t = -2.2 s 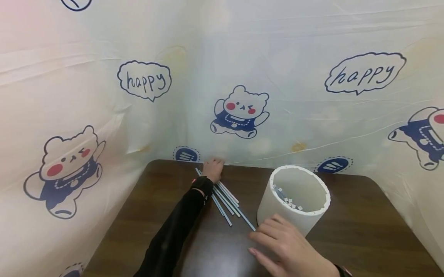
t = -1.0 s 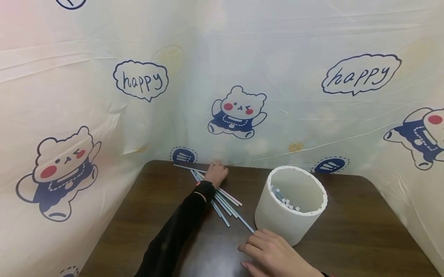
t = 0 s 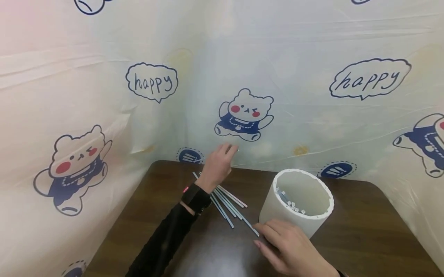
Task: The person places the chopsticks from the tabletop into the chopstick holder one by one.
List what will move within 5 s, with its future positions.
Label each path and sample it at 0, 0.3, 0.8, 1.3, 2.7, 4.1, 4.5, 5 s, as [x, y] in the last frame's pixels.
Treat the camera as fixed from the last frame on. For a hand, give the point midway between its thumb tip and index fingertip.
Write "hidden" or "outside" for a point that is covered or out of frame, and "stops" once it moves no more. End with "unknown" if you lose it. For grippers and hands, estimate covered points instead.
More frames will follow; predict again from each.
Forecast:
blue chopstick: [223, 156] [229, 155] [240, 198] [256, 216] [281, 175] hidden hidden hidden
left hand: [234, 154] [234, 150] [239, 189] [247, 204] [270, 165] [259, 176] [245, 194] [245, 207]
right hand: [251, 239] [253, 230] [256, 222] [263, 235] [286, 188] [290, 177] [271, 211] [254, 258]

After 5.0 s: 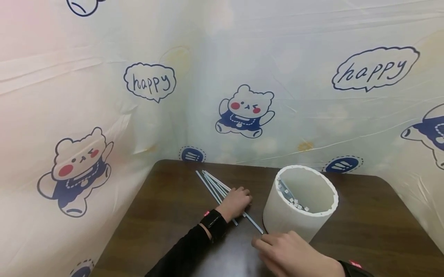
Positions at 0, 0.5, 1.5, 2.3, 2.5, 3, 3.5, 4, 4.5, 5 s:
pink chopstick: hidden hidden [236, 183] [236, 183] [236, 179] [230, 160] [225, 180] [242, 199] [280, 177] [324, 184]
left hand: [248, 205] [252, 205] [254, 198] [259, 195] [257, 188] [238, 157] [215, 156] [219, 171] [260, 155] [329, 172]
right hand: [256, 257] [257, 255] [264, 239] [266, 241] [266, 241] [265, 238] [255, 227] [262, 235] [298, 207] [320, 196]

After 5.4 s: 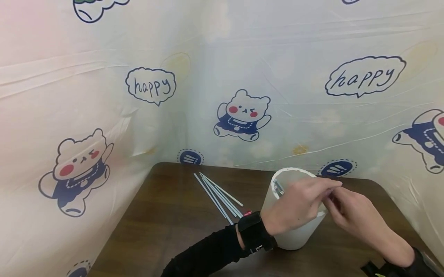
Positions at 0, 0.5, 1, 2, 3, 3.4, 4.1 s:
light teal chopstick: [208, 193] [208, 193] [208, 193] [209, 193] [209, 199] [201, 203] [204, 183]
left hand: [336, 189] [330, 203] [327, 209] [201, 171] [195, 178] [196, 175] [194, 147]
right hand: [325, 199] [323, 203] [320, 211] [289, 237] [283, 242] [284, 239] [286, 231]

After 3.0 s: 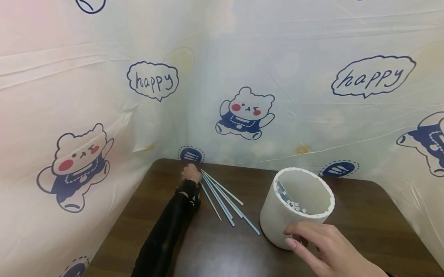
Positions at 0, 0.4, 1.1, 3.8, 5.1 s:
light teal chopstick: [209, 197] [201, 201] [205, 181] hidden [313, 205]
left hand: [196, 176] [196, 173] [196, 145] [369, 226] [332, 219]
right hand: [286, 244] [287, 241] [289, 233] unknown

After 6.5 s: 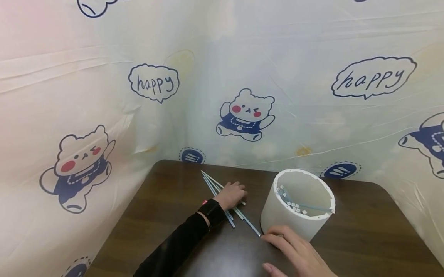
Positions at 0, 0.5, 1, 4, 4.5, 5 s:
pale green chopstick: [222, 187] [221, 185] [223, 182] [332, 207] [324, 207] [318, 208]
left hand: [243, 201] [242, 197] [243, 191] [356, 212] [327, 209] [328, 207]
right hand: [261, 254] [269, 246] [271, 245] unknown

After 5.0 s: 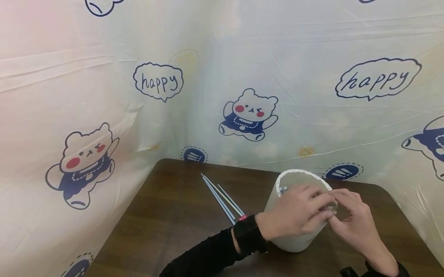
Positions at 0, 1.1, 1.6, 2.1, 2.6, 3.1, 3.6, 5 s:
blue chopstick: hidden [244, 216] [241, 209] [238, 187] [249, 181] [292, 225] [316, 230] hidden
left hand: [331, 207] [254, 234] [260, 224] [259, 201] [274, 205] outside unknown
right hand: [323, 201] [287, 237] [286, 236] [300, 228] [310, 217] [299, 212] [303, 213] [319, 214]

